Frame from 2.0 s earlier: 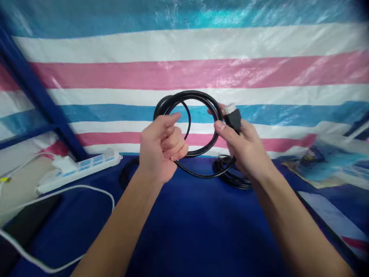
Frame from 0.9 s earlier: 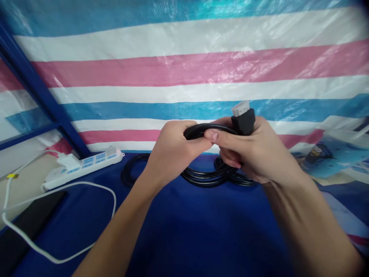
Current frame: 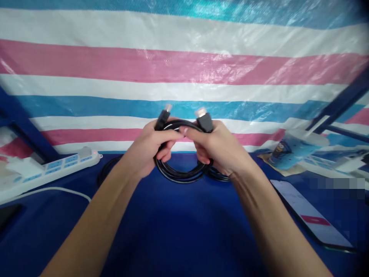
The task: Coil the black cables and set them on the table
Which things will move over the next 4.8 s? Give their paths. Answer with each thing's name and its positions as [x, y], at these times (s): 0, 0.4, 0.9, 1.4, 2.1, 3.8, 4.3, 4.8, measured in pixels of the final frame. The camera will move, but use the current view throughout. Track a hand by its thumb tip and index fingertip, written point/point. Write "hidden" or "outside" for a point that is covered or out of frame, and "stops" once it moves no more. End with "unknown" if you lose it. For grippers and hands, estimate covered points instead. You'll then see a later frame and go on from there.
black HDMI cable: [183, 150] [182, 161] [183, 148] [217, 146] [220, 163] hidden [213, 164] [213, 164]
black HDMI cable: [112, 172] [112, 172] [112, 172] [112, 172] [112, 172] [173, 141] [192, 145] [191, 149]
left hand: [184, 134]/[183, 131] [193, 124]/[189, 131] [174, 114]/[164, 131] [213, 136]/[207, 132] [217, 157]/[215, 149] unknown
right hand: [180, 125]/[187, 134] [173, 146]/[173, 133] [184, 135]/[178, 122] [216, 140]/[218, 142] [217, 159]/[218, 151] [182, 130]/[171, 128] [219, 144]/[213, 143] [197, 134]/[201, 140]

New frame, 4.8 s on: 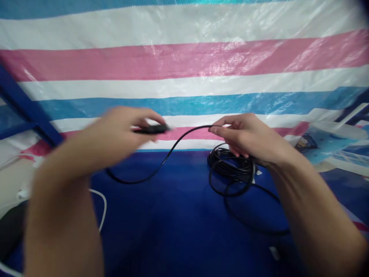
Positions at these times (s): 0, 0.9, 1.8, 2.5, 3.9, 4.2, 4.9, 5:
black HDMI cable: [205, 146] [160, 177] [204, 141] [205, 159] [209, 135] [214, 106] [221, 140] [212, 150]
right hand: [212, 129]/[216, 136] [163, 181]/[142, 172] [225, 97]/[213, 99] [206, 152]/[178, 127] [228, 109]/[225, 109] unknown

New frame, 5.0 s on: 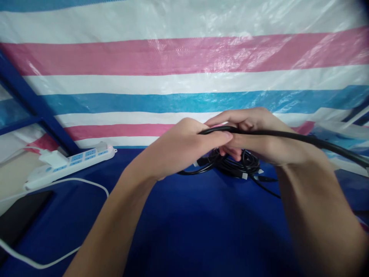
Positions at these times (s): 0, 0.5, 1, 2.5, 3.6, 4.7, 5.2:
black HDMI cable: [214, 146] [216, 160] [239, 167] [210, 137] [206, 138] [223, 113] [205, 132]
left hand: [229, 138]/[214, 162] [239, 140]/[223, 158] [233, 153]/[227, 129] [228, 121]/[224, 126] [208, 123]/[184, 135] [214, 128]/[210, 133] [199, 123]/[199, 124]
right hand: [219, 139]/[203, 127] [215, 144]/[209, 151] [222, 128]/[210, 119] [222, 106]/[215, 102] [212, 123]/[212, 127] [248, 97]/[244, 94] [218, 123]/[210, 120]

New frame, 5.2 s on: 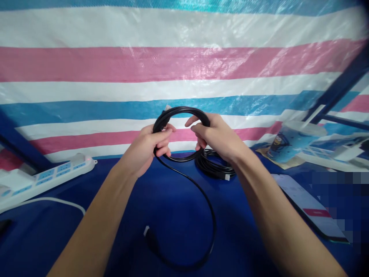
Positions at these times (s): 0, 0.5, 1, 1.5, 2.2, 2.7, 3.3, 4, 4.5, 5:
black HDMI cable: [182, 138] [176, 161] [174, 151] [179, 136] [190, 132] [184, 150] [188, 113] [173, 152] [183, 134] [175, 153]
left hand: [174, 130]/[175, 131] [179, 146]/[179, 144] [177, 138]/[179, 138] [169, 126]/[171, 124] [180, 129]/[178, 126] [178, 138]/[178, 138] [172, 119]/[171, 121] [168, 145]/[170, 154] [167, 124]/[168, 124] [173, 137]/[177, 130]
right hand: [194, 128]/[187, 126] [188, 141]/[179, 138] [179, 140]/[174, 144] [184, 125]/[181, 121] [198, 120]/[198, 116] [185, 134]/[182, 135] [198, 114]/[203, 107] [184, 140]/[178, 131] [192, 120]/[186, 119] [179, 132]/[178, 132]

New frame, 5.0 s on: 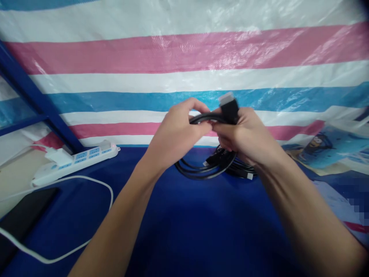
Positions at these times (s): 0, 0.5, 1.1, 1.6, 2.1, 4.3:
black HDMI cable: [206, 143] [219, 124] [212, 119] [215, 139] [227, 114] [239, 156]
left hand: [208, 126]/[212, 119] [212, 123]/[218, 121] [204, 95]/[206, 110] [223, 122]/[215, 130] [189, 80]/[193, 122] [236, 150]/[230, 143]
right hand: [211, 122]/[211, 122] [216, 117]/[218, 119] [215, 115]/[214, 110] [218, 118]/[229, 125] [233, 110]/[228, 107] [250, 145]/[243, 142]

